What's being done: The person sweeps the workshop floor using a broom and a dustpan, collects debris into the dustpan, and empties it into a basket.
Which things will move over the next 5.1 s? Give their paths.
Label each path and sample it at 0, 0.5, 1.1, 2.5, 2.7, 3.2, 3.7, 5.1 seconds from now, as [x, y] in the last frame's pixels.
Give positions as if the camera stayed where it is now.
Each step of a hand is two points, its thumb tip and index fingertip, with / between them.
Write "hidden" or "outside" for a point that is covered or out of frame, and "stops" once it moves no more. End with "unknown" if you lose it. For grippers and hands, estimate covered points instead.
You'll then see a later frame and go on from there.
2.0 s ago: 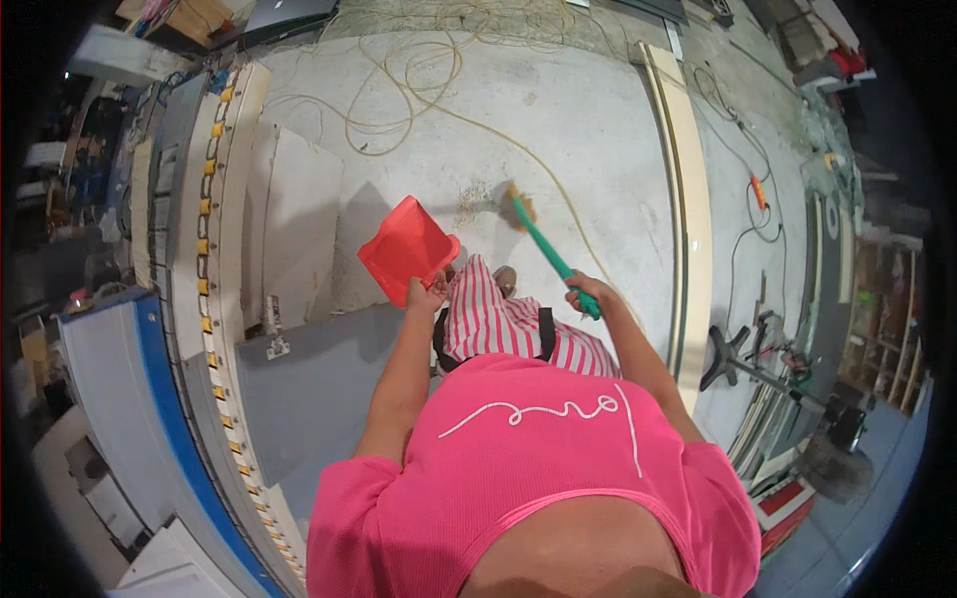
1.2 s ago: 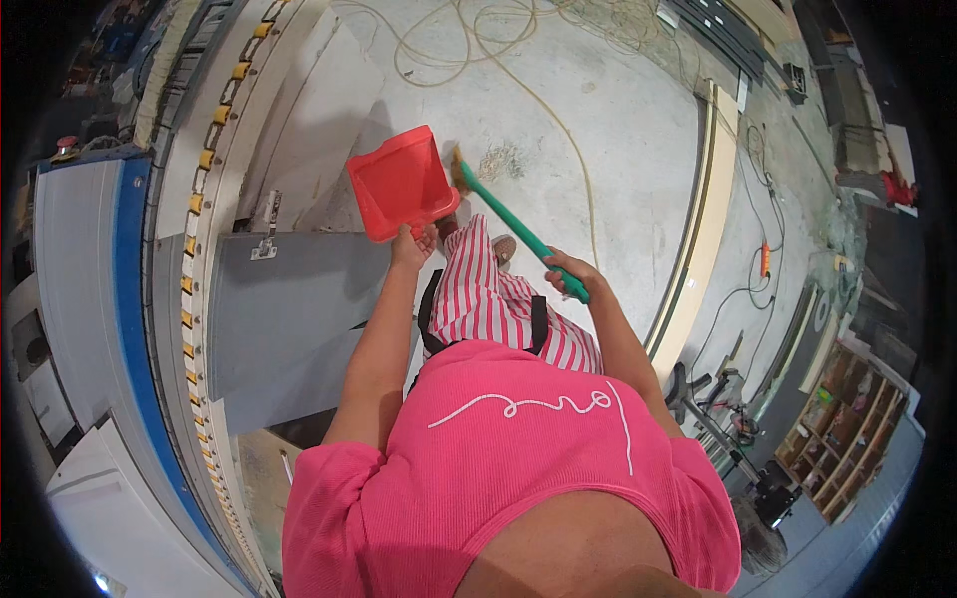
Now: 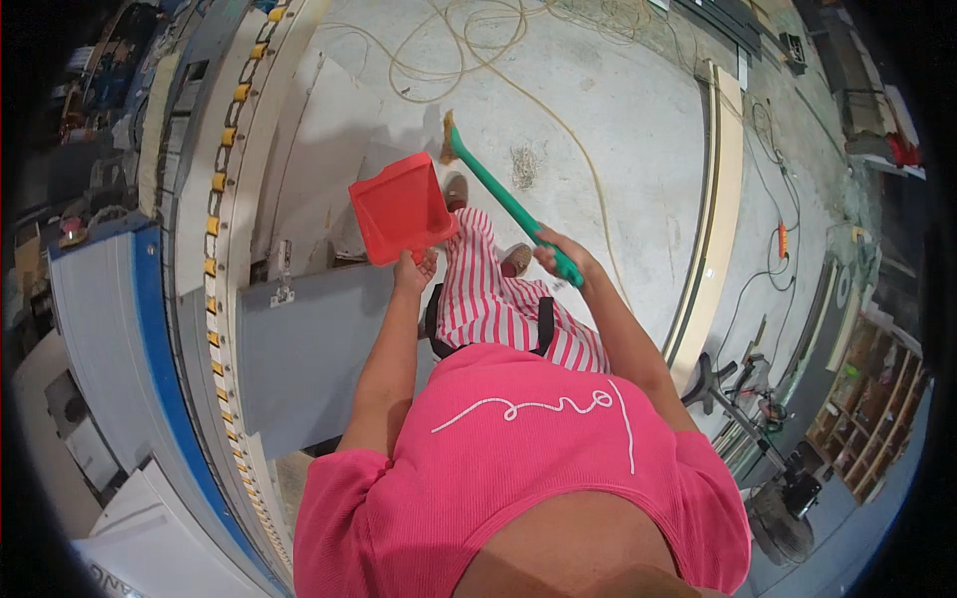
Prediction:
red plastic dustpan: [402, 209] [403, 162] [434, 139] [474, 200] [470, 205] [484, 209] [473, 207] [566, 188]
green-handled straw broom: [510, 205] [537, 187] [558, 165] [575, 211] [572, 191] [538, 252] [550, 230] [515, 442]
pile of pale shavings: [523, 166] [523, 166] [523, 166] [523, 166] [523, 166] [487, 206] [482, 223] [535, 152]
left hand: [407, 247]/[423, 249] [398, 201]/[413, 206] [407, 174]/[416, 188] [472, 223]/[471, 228] [469, 232]/[463, 237] [471, 233]/[466, 237] [470, 236]/[465, 239] [529, 197]/[531, 205]
right hand: [543, 234]/[535, 230] [573, 221]/[574, 234] [568, 213]/[575, 194] [592, 281]/[603, 265] [597, 256]/[607, 238] [598, 321]/[602, 300] [574, 291]/[584, 272] [460, 445]/[454, 447]

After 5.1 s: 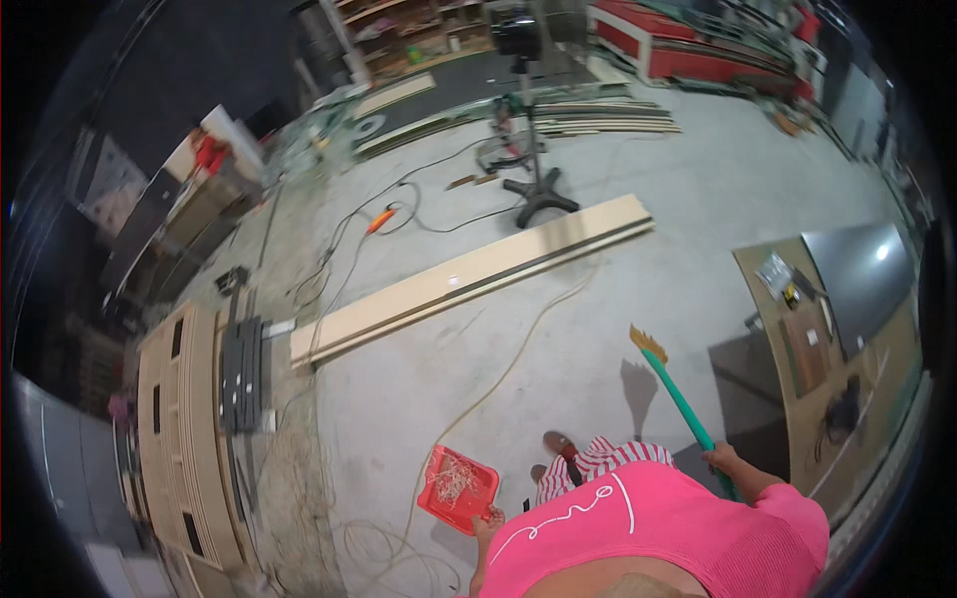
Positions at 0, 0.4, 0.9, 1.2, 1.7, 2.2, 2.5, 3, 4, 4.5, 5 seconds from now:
red plastic dustpan: [458, 489] [484, 405] [549, 333] [567, 299] [572, 221] [623, 152] [650, 140] [689, 119] [730, 89] [753, 83] [773, 83]
green-handled straw broom: [682, 405] [709, 409] [722, 324] [713, 264] [716, 202] [739, 172] [760, 158] [769, 150] [794, 108] [801, 114] [809, 108]
pile of pale shavings: [455, 480] [471, 399] [522, 346] [540, 321] [549, 254] [601, 179] [629, 164] [678, 136] [725, 96] [752, 88] [774, 86]
left hand: [479, 512]/[484, 507] [486, 440]/[496, 436] [550, 363]/[558, 362] [568, 325]/[575, 326] [575, 239]/[585, 242] [623, 165]/[628, 168] [649, 141]/[653, 144] [690, 124]/[691, 126] [733, 94]/[734, 98] [751, 84]/[751, 87] [770, 82]/[771, 84]
right hand: [703, 457]/[710, 457] [706, 476]/[707, 482] [742, 385]/[742, 392] [737, 304]/[739, 312] [734, 227]/[736, 234] [749, 190]/[750, 198] [769, 168]/[769, 178] [777, 160]/[780, 165] [797, 112]/[797, 114] [802, 114]/[801, 117] [808, 106]/[807, 108]

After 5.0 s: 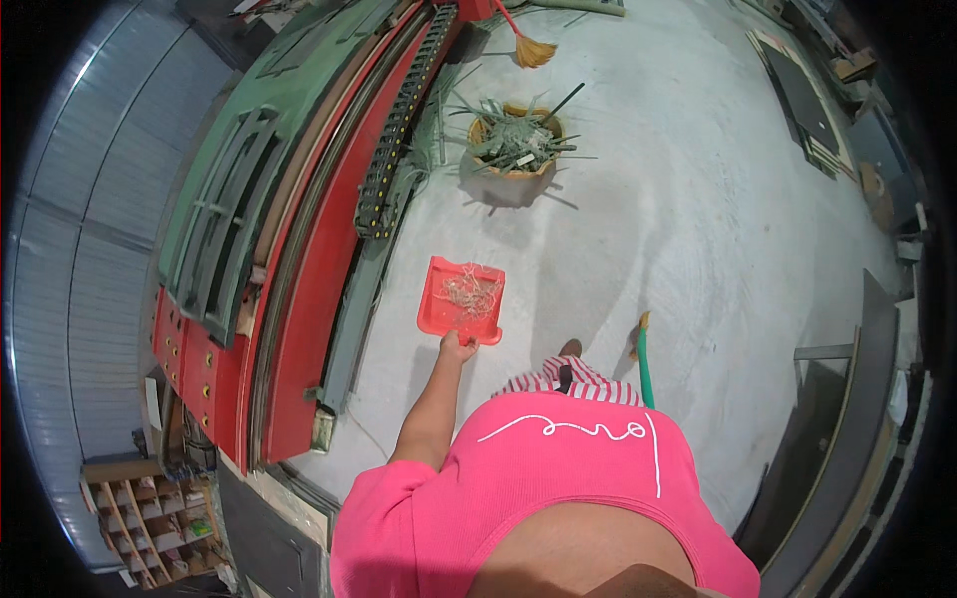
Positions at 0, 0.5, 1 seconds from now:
red plastic dustpan: [461, 300] [475, 130] [495, 69]
green-handled straw broom: [646, 377] [642, 247] [623, 216]
pile of pale shavings: [470, 293] [486, 130] [528, 90]
left hand: [456, 325]/[462, 325] [477, 155]/[470, 161] [489, 95]/[483, 92]
right hand: [648, 412]/[645, 425] [647, 308]/[644, 322] [609, 261]/[609, 275]

